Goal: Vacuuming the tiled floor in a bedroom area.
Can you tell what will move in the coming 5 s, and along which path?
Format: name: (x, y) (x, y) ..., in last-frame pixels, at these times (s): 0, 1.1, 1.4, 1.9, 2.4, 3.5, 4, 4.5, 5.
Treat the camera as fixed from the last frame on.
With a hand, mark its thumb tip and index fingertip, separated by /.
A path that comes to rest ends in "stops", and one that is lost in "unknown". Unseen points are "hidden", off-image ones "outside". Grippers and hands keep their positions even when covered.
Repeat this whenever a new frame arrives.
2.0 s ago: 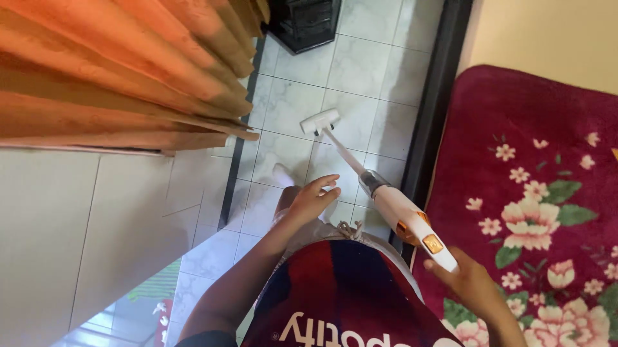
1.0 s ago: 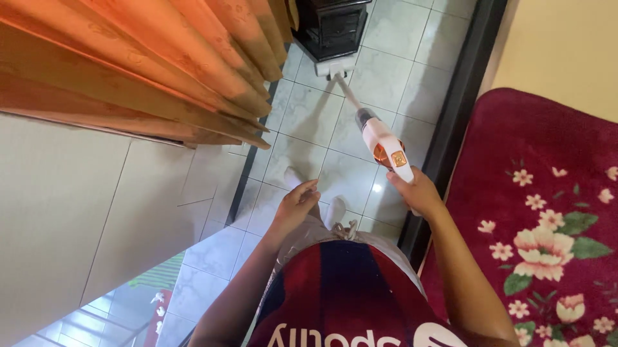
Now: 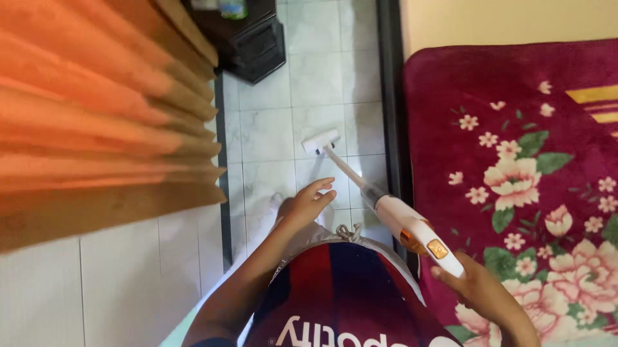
white stick vacuum cleaner: (384, 204) (320, 200) (324, 227) (327, 254) (339, 218) (342, 265) (342, 272) (339, 246) (309, 247)
left hand: (332, 194)/(332, 180) (265, 164)/(274, 152) (275, 177)/(286, 166) (283, 183)/(294, 174) (279, 181)/(288, 170) (299, 234)/(308, 223) (287, 235)/(298, 224) (305, 213)/(317, 204) (300, 162)/(312, 159)
right hand: (438, 271)/(440, 273) (321, 266)/(331, 272) (317, 302)/(324, 311) (316, 338)/(328, 345) (320, 278)/(334, 290) (311, 323)/(316, 333) (314, 329)/(319, 335) (299, 292)/(308, 299) (252, 298)/(254, 311)

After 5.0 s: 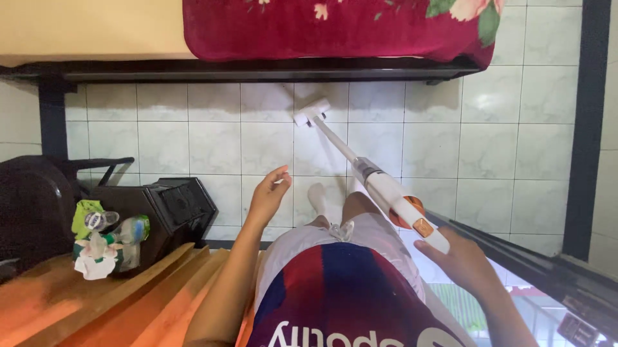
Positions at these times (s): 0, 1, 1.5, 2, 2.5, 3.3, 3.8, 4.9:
white stick vacuum cleaner: (375, 180) (364, 175) (361, 171) (371, 127) (385, 102) (359, 100) (356, 102) (350, 99)
left hand: (288, 182)/(287, 169) (264, 175)/(263, 162) (269, 172)/(267, 159) (270, 152)/(265, 139) (312, 124)/(303, 113) (314, 143)/(305, 135) (375, 108)/(368, 94) (371, 107)/(360, 95)
right hand: (419, 245)/(433, 242) (413, 231)/(423, 225) (407, 217)/(422, 218) (429, 153)/(443, 150) (455, 116)/(462, 111) (419, 119)/(429, 118) (418, 127)/(410, 126) (408, 119)/(401, 120)

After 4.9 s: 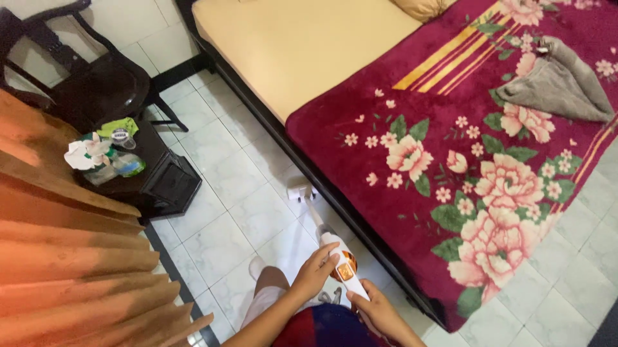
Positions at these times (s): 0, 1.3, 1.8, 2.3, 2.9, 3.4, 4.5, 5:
white stick vacuum cleaner: (330, 241) (309, 188) (344, 206) (335, 190) (333, 191) (346, 207) stops
left hand: (335, 259)/(338, 246) (307, 188)/(314, 187) (351, 223)/(352, 210) (351, 214)/(343, 197) (350, 221)/(344, 203) (362, 228)/(362, 215) (357, 223)/(356, 213) (363, 229)/(359, 213)
right hand: (352, 296)/(348, 292) (321, 247)/(327, 233) (382, 263)/(375, 249) (381, 237)/(370, 221) (376, 235)/(377, 222) (403, 253)/(404, 243) (402, 250)/(397, 240) (404, 252)/(400, 240)

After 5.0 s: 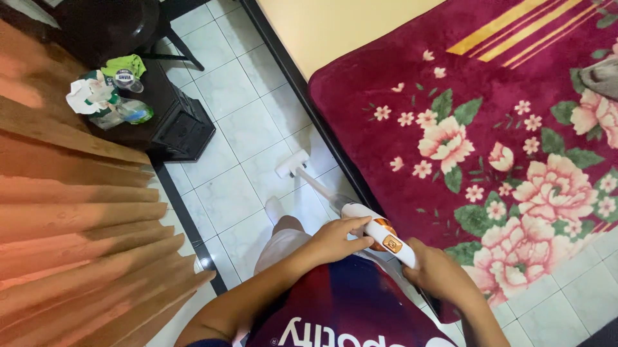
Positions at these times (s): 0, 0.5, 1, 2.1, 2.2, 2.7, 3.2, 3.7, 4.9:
white stick vacuum cleaner: (352, 211) (332, 195) (318, 190) (331, 206) (327, 203) (289, 175) (246, 142) (245, 167) (207, 142)
left hand: (368, 243)/(367, 218) (352, 228)/(343, 200) (339, 220)/(325, 196) (349, 238)/(344, 213) (346, 236)/(338, 210) (314, 210)/(300, 182) (255, 186)/(253, 165) (237, 191)/(248, 170) (123, 157)/(129, 148)
right hand: (409, 273)/(408, 256) (377, 247)/(381, 232) (360, 241)/(364, 227) (384, 263)/(386, 246) (378, 259)/(383, 245) (333, 224)/(338, 209) (280, 181)/(292, 171) (293, 220)/(297, 208) (242, 179)/(253, 169)

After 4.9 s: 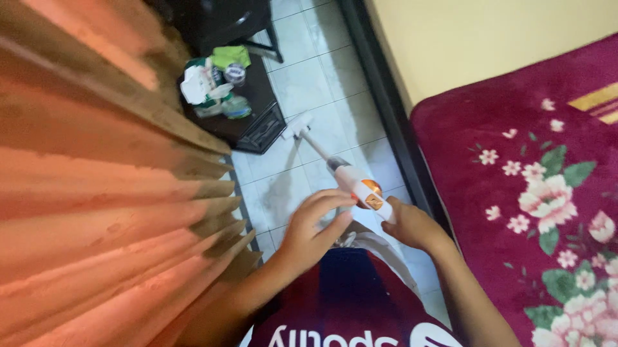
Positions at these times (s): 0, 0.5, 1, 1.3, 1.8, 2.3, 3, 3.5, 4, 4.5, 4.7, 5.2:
white stick vacuum cleaner: (345, 174) (356, 175) (360, 176) (362, 179) (401, 192) (404, 181) (374, 176) (387, 182) (402, 188) (375, 187) (385, 191) (372, 191)
right hand: (383, 224)/(388, 211) (387, 229)/(389, 213) (392, 230)/(392, 215) (397, 234)/(396, 219) (474, 246)/(468, 225) (476, 216)/(465, 195) (431, 210)/(424, 190) (451, 216)/(440, 196) (479, 218)/(467, 201) (435, 221)/(425, 203) (456, 224)/(440, 205) (438, 221)/(424, 206)

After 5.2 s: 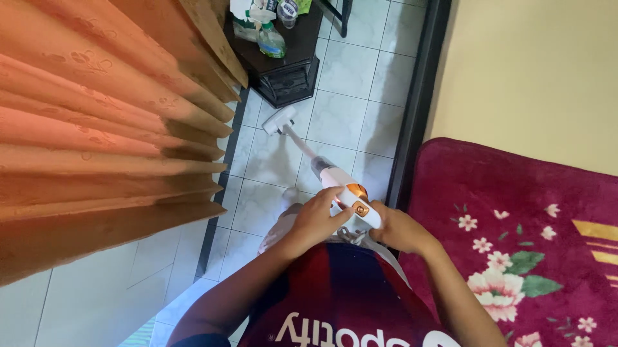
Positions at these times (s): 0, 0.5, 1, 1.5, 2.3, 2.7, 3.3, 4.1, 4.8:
white stick vacuum cleaner: (330, 176) (311, 170) (335, 186) (419, 248) (403, 146) (386, 145) (365, 186) (382, 176) (398, 194)
left hand: (351, 212)/(340, 192) (334, 202)/(324, 184) (349, 220)/(349, 207) (399, 250)/(402, 236) (382, 185)/(393, 169) (360, 169)/(373, 161) (345, 134)/(351, 135) (262, 55)/(272, 39) (387, 231)/(402, 230)
right hand: (371, 235)/(368, 217) (352, 221)/(348, 201) (385, 244)/(384, 227) outside/(469, 331) (387, 207)/(400, 208) (359, 211)/(371, 210) (324, 250)/(337, 252) (350, 235)/(360, 239) (362, 263)/(376, 255)

